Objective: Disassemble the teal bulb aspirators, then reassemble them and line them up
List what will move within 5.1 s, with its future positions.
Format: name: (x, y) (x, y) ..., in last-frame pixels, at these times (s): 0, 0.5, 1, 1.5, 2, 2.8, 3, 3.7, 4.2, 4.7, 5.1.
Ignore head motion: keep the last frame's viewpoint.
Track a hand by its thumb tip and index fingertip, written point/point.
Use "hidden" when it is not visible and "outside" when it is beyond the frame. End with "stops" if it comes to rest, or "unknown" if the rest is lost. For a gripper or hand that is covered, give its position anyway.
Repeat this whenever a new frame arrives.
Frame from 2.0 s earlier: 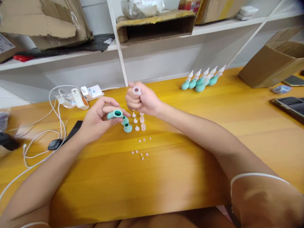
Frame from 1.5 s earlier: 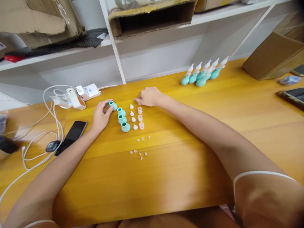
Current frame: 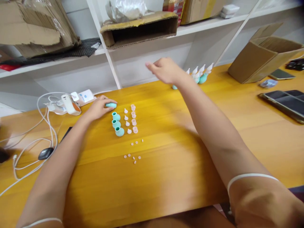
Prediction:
teal bulb: (111, 105) (116, 109) stops
teal bulb: (175, 87) (175, 87) (175, 87) (154, 86) (125, 114) hidden hidden (113, 120) (113, 123) hidden hidden
white nozzle tip: (180, 74) (180, 74) (169, 81) (153, 92) (132, 105) (146, 128) (143, 131) (135, 114) (134, 120) (144, 121) (144, 127)
translucent pink collar: (178, 79) (178, 79) (170, 77) (159, 75) (129, 109) (136, 145) (135, 145) (123, 116) (123, 120) (134, 149) (135, 149)
left hand: (115, 108)/(116, 104) (116, 113)/(118, 106) (115, 112)/(118, 108) (111, 96)/(114, 93) (133, 112)/(129, 115) (132, 150)/(126, 155) (129, 148)/(125, 152) (134, 130)/(122, 124) (128, 123)/(123, 126) (125, 147)/(124, 156) (126, 147)/(126, 156)
right hand: (146, 63)/(153, 77) (184, 52)/(189, 65) (175, 67)/(187, 73) (156, 57)/(162, 70) (124, 93)/(141, 109) (131, 127)/(153, 126) (131, 131)/(147, 133) (124, 103)/(143, 114) (122, 110)/(139, 122) (138, 119)/(147, 120) (138, 125)/(145, 125)

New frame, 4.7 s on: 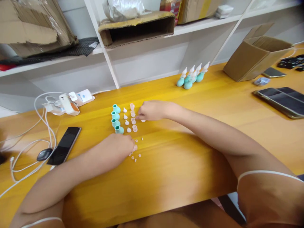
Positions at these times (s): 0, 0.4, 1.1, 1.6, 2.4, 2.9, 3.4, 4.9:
teal bulb: hidden hidden (126, 120) (123, 119) (130, 119) (143, 120) (159, 122) (159, 123)
white nozzle tip: (143, 120) (144, 126) (139, 128) stops
translucent pink collar: (134, 148) (135, 148) (133, 119) (146, 116) (151, 123) (152, 123) (152, 123) (139, 121)
left hand: (126, 146)/(125, 155) (126, 146)/(126, 155) (131, 123)/(129, 103) (134, 122)/(134, 104) (134, 128)/(134, 105) (144, 139)/(140, 107) (134, 122)/(134, 104) (127, 118)/(128, 117)
right hand: (138, 118)/(146, 118) (138, 124)/(144, 123) (122, 114)/(142, 122) (135, 109)/(153, 114) (154, 118)/(157, 121) (132, 115)/(151, 117) (152, 119)/(167, 122) (143, 124)/(140, 118)

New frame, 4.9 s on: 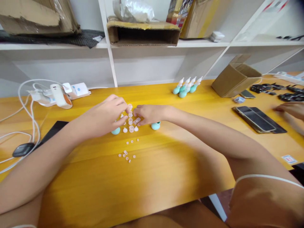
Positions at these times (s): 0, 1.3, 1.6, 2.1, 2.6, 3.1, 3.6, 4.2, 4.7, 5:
translucent pink collar: (137, 121) (146, 126) stops
teal bulb: (182, 94) (182, 94) (182, 94) (184, 91) (131, 120) (128, 128) (127, 137) (125, 137) (128, 130) (124, 116)
white nozzle tip: (189, 85) hidden hidden hidden (138, 114) (142, 117) (144, 114) (143, 116) (141, 117) (144, 111)
translucent pink collar: (187, 89) hidden hidden hidden (136, 117) (136, 123) (137, 135) (137, 135) (138, 128) (139, 110)
left hand: (127, 117)/(127, 116) (129, 119)/(128, 119) (130, 117)/(128, 118) (129, 116)/(128, 117) (139, 123)/(133, 121) (132, 130)/(129, 131) (129, 141)/(127, 144) (128, 140)/(126, 144) (134, 134)/(127, 136) (140, 115)/(131, 117)
right hand: (139, 125)/(136, 119) (179, 79)/(181, 82) (186, 81)/(191, 85) (189, 78)/(190, 84) (129, 102)/(143, 121) (132, 111)/(146, 125) (132, 108)/(153, 110) (132, 112)/(151, 114) (131, 112)/(149, 116) (137, 100)/(152, 109)

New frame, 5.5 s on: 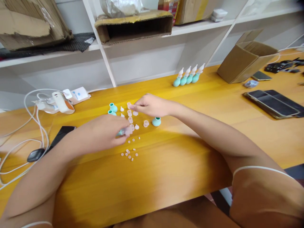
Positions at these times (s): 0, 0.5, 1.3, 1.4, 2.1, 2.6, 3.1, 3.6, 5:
teal bulb: (121, 133) (122, 130) (124, 123) (124, 126) (122, 123) (128, 123) (134, 122) (157, 107) (154, 113)
white nozzle tip: (135, 113) (136, 119) hidden hidden (137, 120) stops
translucent pink collar: (128, 130) (130, 146) (137, 119) (147, 109) (145, 116) stops
left hand: (124, 133)/(121, 138) (124, 149)/(119, 152) (140, 127)/(133, 108) (139, 130)/(135, 112) (131, 129)/(131, 109) (137, 127)/(134, 103) (144, 139)/(133, 103) (124, 114)/(132, 111) (126, 114)/(132, 115)
right hand: (128, 109)/(144, 114) (134, 118)/(140, 118) (123, 110)/(143, 122) (130, 94)/(145, 116) (136, 116)/(150, 115) (123, 115)/(141, 123) (127, 130)/(143, 124) (152, 110)/(165, 107) unknown

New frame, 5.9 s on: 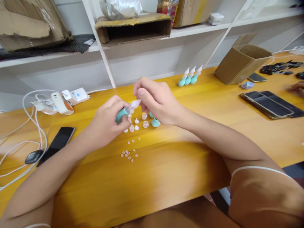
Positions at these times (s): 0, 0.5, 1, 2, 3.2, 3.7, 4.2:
teal bulb: (122, 115) (128, 128) (125, 125) (115, 117) hidden hidden hidden
white nozzle tip: (136, 103) (146, 118) (140, 109) (143, 117) (135, 113) stops
translucent pink collar: (131, 109) (136, 124) (128, 146) (122, 112) (127, 153) (132, 136) (140, 111)
left hand: (124, 118)/(128, 115) (138, 128)/(136, 123) (124, 142)/(118, 150) (135, 118)/(126, 123) (119, 151)/(114, 160) unknown
right hand: (134, 90)/(130, 101) (129, 106)/(147, 123) (132, 102)/(146, 110) (127, 104)/(138, 121) (133, 110)/(138, 109) (130, 101)/(142, 106) (128, 86)/(144, 109)

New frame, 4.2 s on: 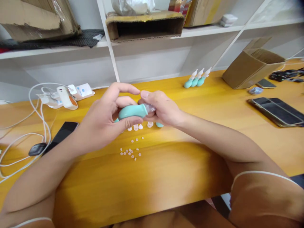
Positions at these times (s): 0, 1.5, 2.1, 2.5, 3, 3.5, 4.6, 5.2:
teal bulb: (133, 112) hidden (157, 104) (158, 103) (158, 103) (158, 103) (158, 103) hidden
teal bulb with translucent collar: (188, 84) (188, 84) (188, 84) (188, 84) (188, 84) (124, 109) (130, 149) (114, 122)
white nozzle tip: (195, 73) (195, 73) (195, 73) (195, 73) (169, 85) (134, 101) (137, 126) (140, 113)
left hand: (144, 122)/(140, 99) (152, 124)/(143, 91) (121, 107)/(124, 95) (124, 102)/(130, 102) (121, 104)/(130, 104) (138, 109)/(134, 102) (129, 148)/(123, 155) (127, 125)/(118, 128)
right hand: (141, 82)/(153, 107) (140, 93)/(157, 101) (151, 104)/(163, 105) (199, 60)/(193, 64) (200, 70)/(190, 71) (147, 100)/(130, 103) (130, 121)/(148, 126) (132, 103)/(151, 115)

